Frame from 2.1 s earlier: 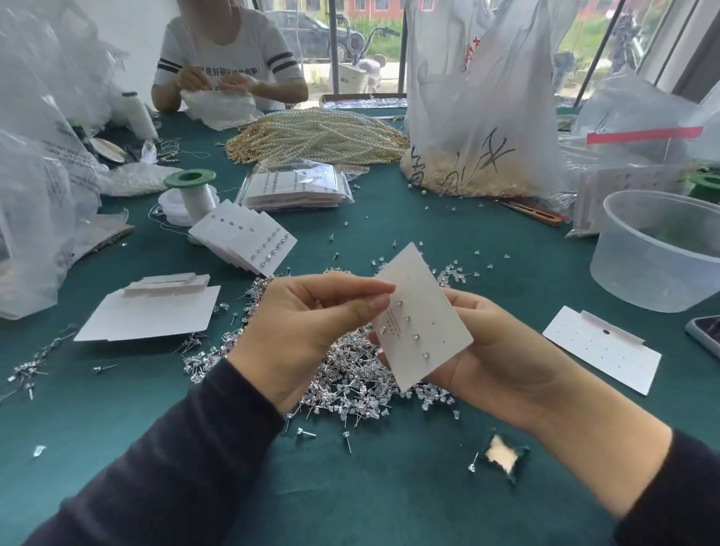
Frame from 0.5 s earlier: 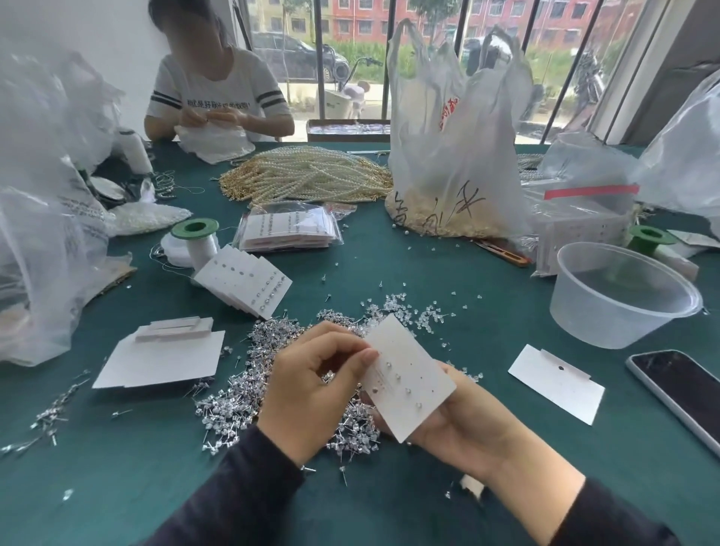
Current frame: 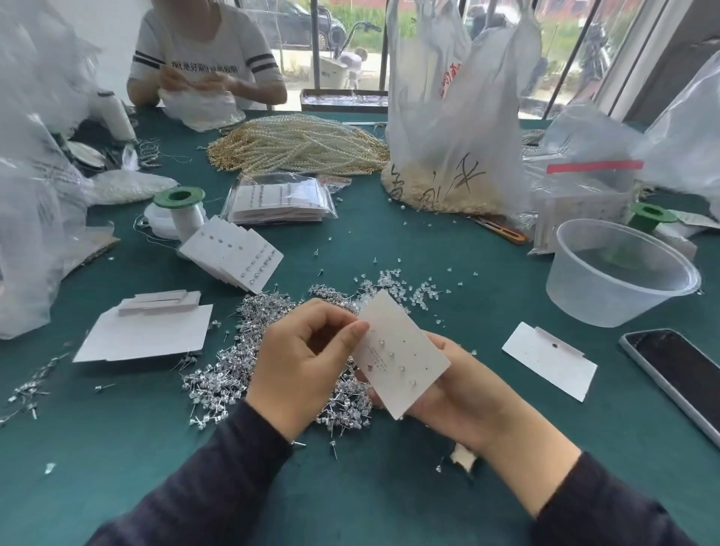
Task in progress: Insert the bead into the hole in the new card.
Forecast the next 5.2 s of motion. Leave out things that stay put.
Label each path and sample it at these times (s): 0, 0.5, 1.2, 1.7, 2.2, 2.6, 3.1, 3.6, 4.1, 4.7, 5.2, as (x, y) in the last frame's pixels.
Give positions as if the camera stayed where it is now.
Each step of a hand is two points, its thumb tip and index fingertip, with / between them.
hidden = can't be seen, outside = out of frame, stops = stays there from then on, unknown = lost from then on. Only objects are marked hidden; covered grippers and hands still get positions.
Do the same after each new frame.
white earring display card: (397, 355) (409, 362) (377, 345) (345, 346) (362, 371) (367, 378) (366, 376) (371, 377) (365, 382) (369, 367) (449, 361)
silver bead stud: (367, 326) (386, 350) hidden hidden hidden hidden hidden hidden hidden hidden hidden
left hand: (367, 324)/(365, 329) (382, 340)/(374, 342) (390, 337)/(381, 370) (333, 312)/(320, 348) (365, 339)/(335, 369) (375, 349)/(334, 396) (374, 354)/(336, 395) (377, 353)/(348, 397) (378, 355)/(344, 395) (376, 359)/(342, 400) (342, 338)/(337, 323)
right hand: (382, 352)/(356, 339) (387, 348)/(366, 342) (390, 335)/(391, 343) (419, 353)/(420, 355) (402, 344)/(397, 341) (382, 354)/(373, 348) (377, 358)/(371, 354) (379, 360)/(371, 352) (374, 362)/(370, 355) (374, 369)/(367, 369) (451, 336)/(457, 335)

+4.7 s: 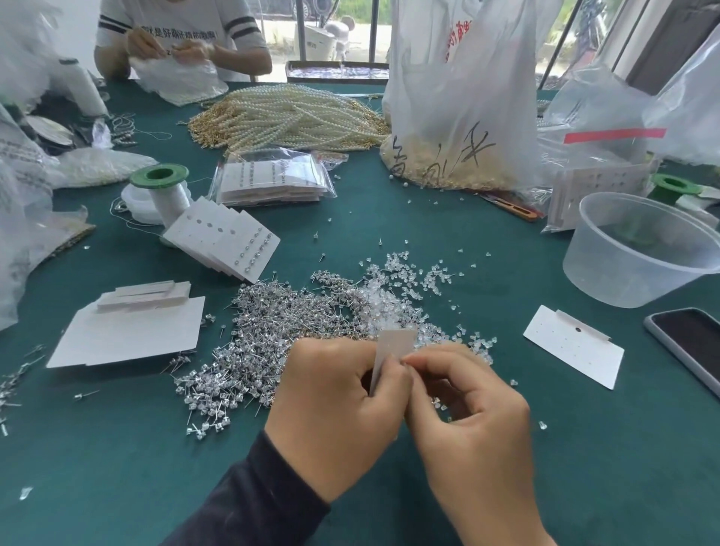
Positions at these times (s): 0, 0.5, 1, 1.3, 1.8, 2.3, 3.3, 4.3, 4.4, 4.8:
white earring display card: (391, 366) (486, 357) (458, 387) (450, 394) (456, 390) (458, 389) (461, 395) stops
silver bead stud: hidden hidden (453, 351) (447, 355) (439, 358) (440, 357) (442, 361) (443, 364) (442, 364) (435, 365)
left hand: (400, 357)/(362, 404) (351, 329)/(344, 313) (405, 326)/(390, 330) (397, 316)/(390, 319) (268, 316)/(273, 314) (235, 311)/(231, 325) (361, 320)/(350, 327) (397, 343)/(404, 325) (411, 348)/(415, 339) (420, 356)/(427, 353)
right hand: (395, 367)/(390, 368) (488, 329)/(494, 327) (441, 373)/(415, 341) (452, 379)/(402, 345) (451, 386)/(408, 350) (465, 386)/(414, 348) (493, 416)/(415, 354) (481, 403)/(419, 359) (470, 397)/(420, 357) (441, 387)/(417, 361)

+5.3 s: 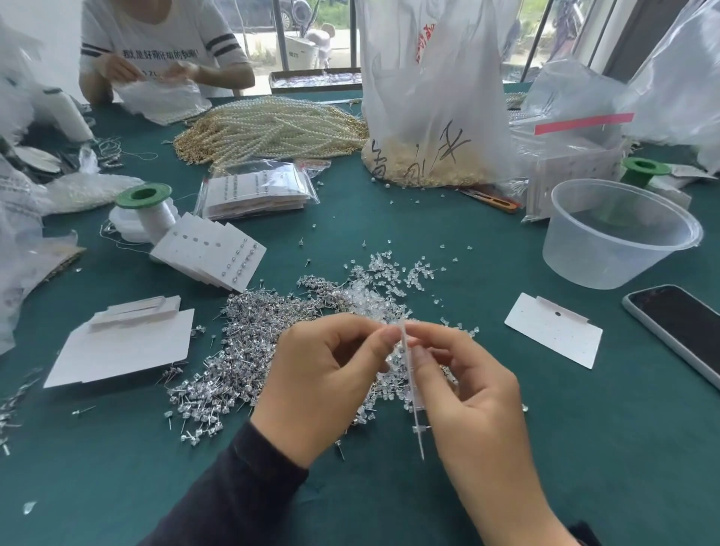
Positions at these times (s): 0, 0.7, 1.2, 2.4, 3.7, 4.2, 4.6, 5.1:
white earring display card: (413, 385) (394, 392) (381, 337) (411, 345) (403, 356) stops
left hand: (415, 321)/(407, 340) (372, 352)/(379, 363) (346, 324)/(354, 331) (374, 323)/(376, 341) (369, 321)/(375, 338) (367, 320)/(373, 340) (374, 321)/(376, 341) (375, 315)/(379, 337)
right hand: (404, 343)/(394, 329) (382, 359)/(362, 352) (457, 318)/(450, 320) (433, 301)/(425, 304) (387, 326)/(383, 328) (387, 329)/(384, 332) (389, 330)/(385, 336) (393, 327)/(391, 331)

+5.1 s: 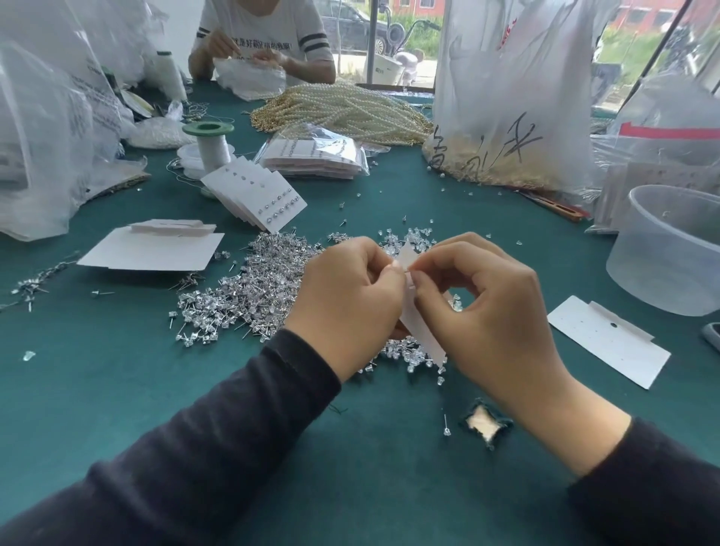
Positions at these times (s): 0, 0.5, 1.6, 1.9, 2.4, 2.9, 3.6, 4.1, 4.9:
white earring display card: (415, 306) (420, 296) (431, 287) (422, 294) (372, 270) (387, 283) (373, 287) (385, 275) (389, 278)
left hand: (397, 261)/(396, 284) (416, 248)/(401, 277) (215, 321)/(223, 297) (225, 296)/(219, 295) (281, 259)/(277, 237) (230, 263)/(218, 269) (295, 275)/(303, 232) (355, 284)/(357, 252) (364, 275)/(368, 252)
right hand: (413, 275)/(410, 278) (418, 262)/(412, 265) (457, 250)/(414, 235) (448, 260)/(403, 244) (382, 245)/(366, 228) (401, 254)/(371, 239) (397, 262)/(365, 246) (407, 255)/(368, 241) (402, 262)/(366, 248)

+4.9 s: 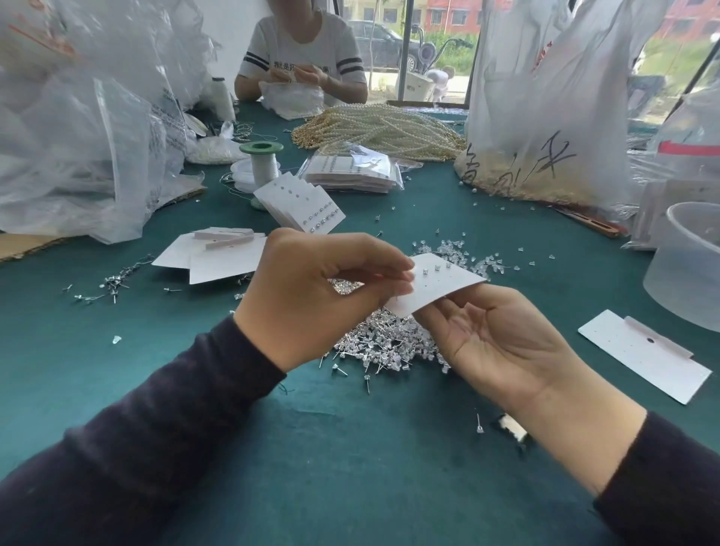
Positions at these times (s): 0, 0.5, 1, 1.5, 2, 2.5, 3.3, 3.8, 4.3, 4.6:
white earring display card: (428, 284) (416, 242) (424, 257) (431, 259) (405, 250) (390, 248) (412, 272) (415, 279) (414, 283) (412, 289)
left hand: (407, 279)/(412, 259) (400, 254)/(401, 234) (392, 266)/(396, 260) (400, 270)/(403, 264) (367, 256)/(375, 282) (354, 252)/(362, 274) (381, 265)/(379, 300) (388, 270)/(385, 310) (389, 271)/(376, 312) (385, 268)/(374, 309)
right hand: (440, 270)/(407, 256) (447, 248)/(442, 239) (403, 271)/(411, 262) (405, 269)/(408, 269) (509, 219)/(518, 188) (519, 307)/(509, 308) (424, 265)/(418, 268) (409, 271)/(403, 278) (406, 279)/(398, 286) (406, 283)/(395, 290)

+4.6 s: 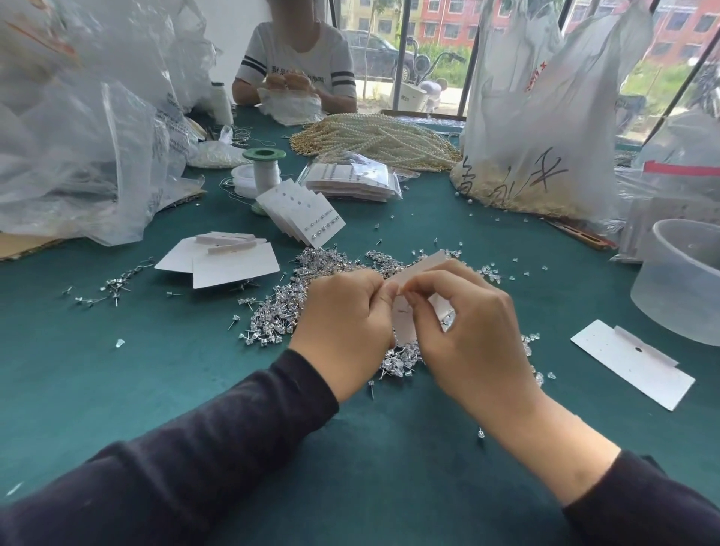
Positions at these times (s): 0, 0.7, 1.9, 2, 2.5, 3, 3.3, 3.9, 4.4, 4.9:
white earring display card: (416, 297) (414, 301) (420, 303) (429, 280) (468, 257) (430, 296) (409, 320) (403, 334) (402, 338) (404, 342)
silver bead stud: hidden hidden hidden hidden hidden hidden (379, 291) (399, 295) stops
left hand: (390, 277)/(379, 316) (391, 276)/(377, 315) (404, 268)/(381, 317) (406, 251)/(400, 298) (275, 286)/(274, 289) (356, 284)/(352, 276) (378, 298)/(381, 282) (404, 276)/(388, 309) (410, 269)/(380, 303) (406, 267)/(373, 303)
right hand: (410, 291)/(399, 298) (404, 298)/(400, 302) (406, 295)/(403, 301) (417, 280)/(419, 285) (469, 249)/(471, 252) (456, 266)/(443, 269) (431, 284)/(404, 268) (423, 298)/(379, 278) (420, 306)/(377, 282) (424, 309)/(375, 290)

